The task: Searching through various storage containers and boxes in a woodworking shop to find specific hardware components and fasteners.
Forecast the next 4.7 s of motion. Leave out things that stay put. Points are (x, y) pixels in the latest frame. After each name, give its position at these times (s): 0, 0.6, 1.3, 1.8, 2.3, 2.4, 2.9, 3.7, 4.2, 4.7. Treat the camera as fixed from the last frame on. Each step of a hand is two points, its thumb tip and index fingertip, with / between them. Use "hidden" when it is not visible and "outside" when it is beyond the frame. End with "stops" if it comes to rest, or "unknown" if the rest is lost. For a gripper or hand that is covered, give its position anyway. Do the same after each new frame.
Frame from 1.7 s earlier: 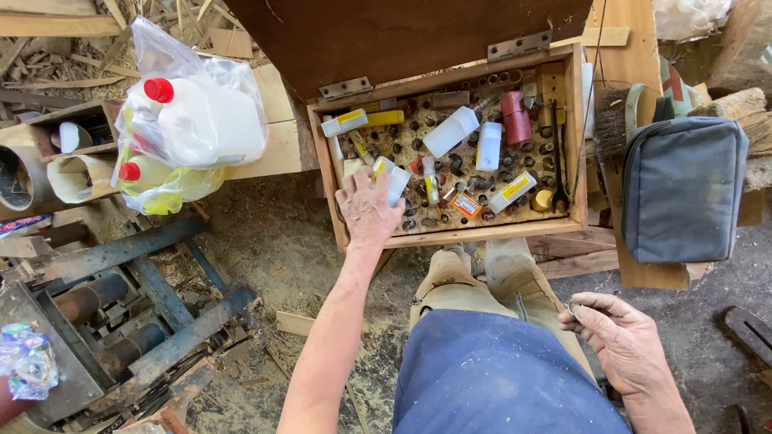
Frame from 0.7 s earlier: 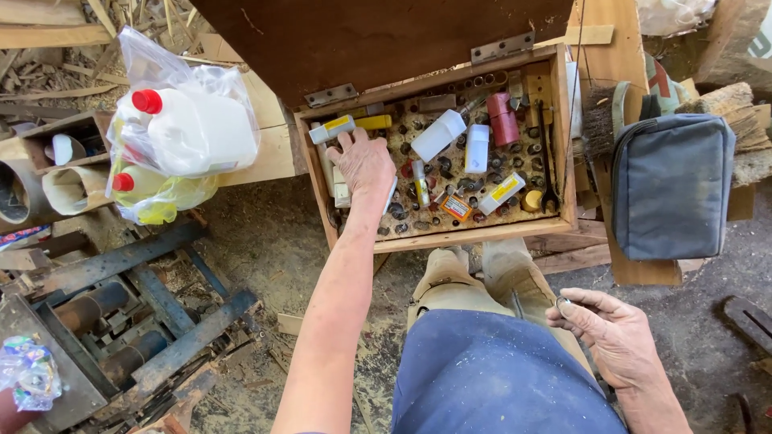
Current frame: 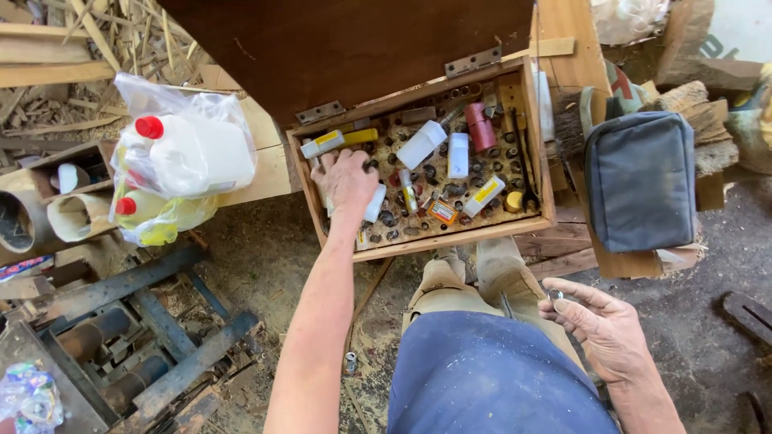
small shiny metal ring: (556, 297) (545, 305) (544, 329) (546, 333) (580, 327) (580, 324) (597, 301) (609, 287) (608, 285) (602, 283)
short dark router bit: hidden (437, 263) (523, 333) (532, 334) (433, 253) (400, 200) hidden hidden hidden hidden
large translucent bit case: (421, 145) (421, 145) (421, 145) (421, 145) (421, 145) (421, 145) (421, 145) (421, 145) (419, 140) (395, 148)
left hand: (372, 170)/(369, 164) (435, 256)/(436, 250) (527, 329)/(523, 336) (536, 329)/(532, 333) (441, 267)/(450, 246) (405, 212)/(406, 198) (374, 163)/(369, 156) (381, 147)/(383, 143) (419, 154)/(401, 146) (475, 166)/(479, 138)
right hand: (557, 304)/(550, 284) (546, 314)/(541, 294) (544, 343)/(542, 314) (544, 350)/(550, 324) (573, 338)/(579, 315) (573, 335)/(579, 313) (586, 309)/(595, 289) (599, 295)/(607, 278) (600, 291)/(602, 276) (596, 292)/(599, 276)

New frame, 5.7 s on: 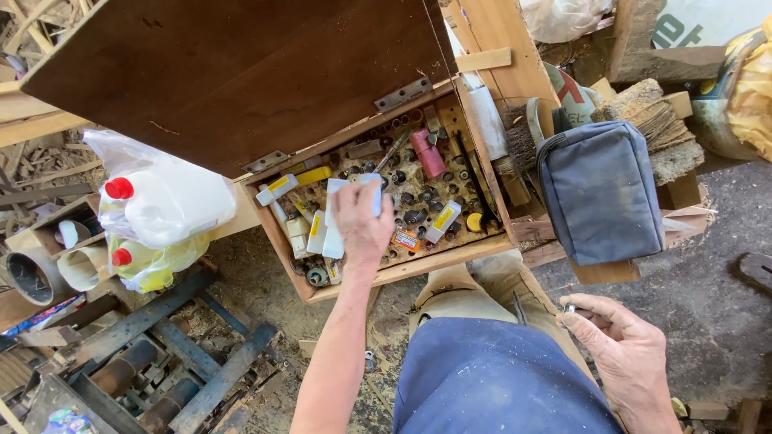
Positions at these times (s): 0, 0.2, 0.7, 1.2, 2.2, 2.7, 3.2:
small shiny metal ring: (569, 310) (567, 308) (572, 300) (568, 297) (565, 305) (558, 311) (568, 326)
small bluish bit case: (372, 193) (382, 181) stops
red plastic bit case: (427, 153) (427, 153) (412, 149) (413, 167) (424, 163) stops
left hand: (390, 193)/(381, 177) (454, 181)/(427, 153) (418, 167)/(405, 143) (420, 190)/(407, 161) (424, 185)/(441, 173) (349, 122)/(325, 148) (184, 28)/(180, 27)
right hand: (561, 318)/(566, 299) (560, 315)/(564, 298) (563, 307)/(566, 291) (561, 306)/(565, 288) (558, 313)/(562, 294) (551, 321)/(554, 303) (561, 333)/(567, 314)

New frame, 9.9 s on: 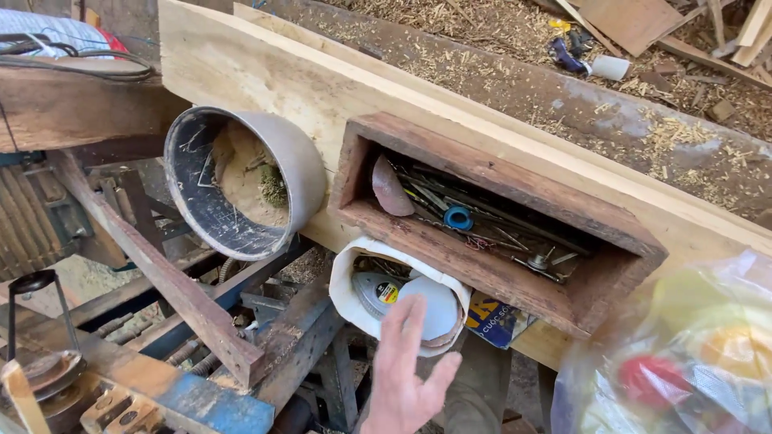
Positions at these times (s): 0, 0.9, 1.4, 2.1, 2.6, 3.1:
half-round sanding disc piece: (390, 188) (393, 286) stops
left hand: (453, 355)/(420, 297) (389, 299)/(376, 278) (537, 238)/(539, 240) outside outside outside

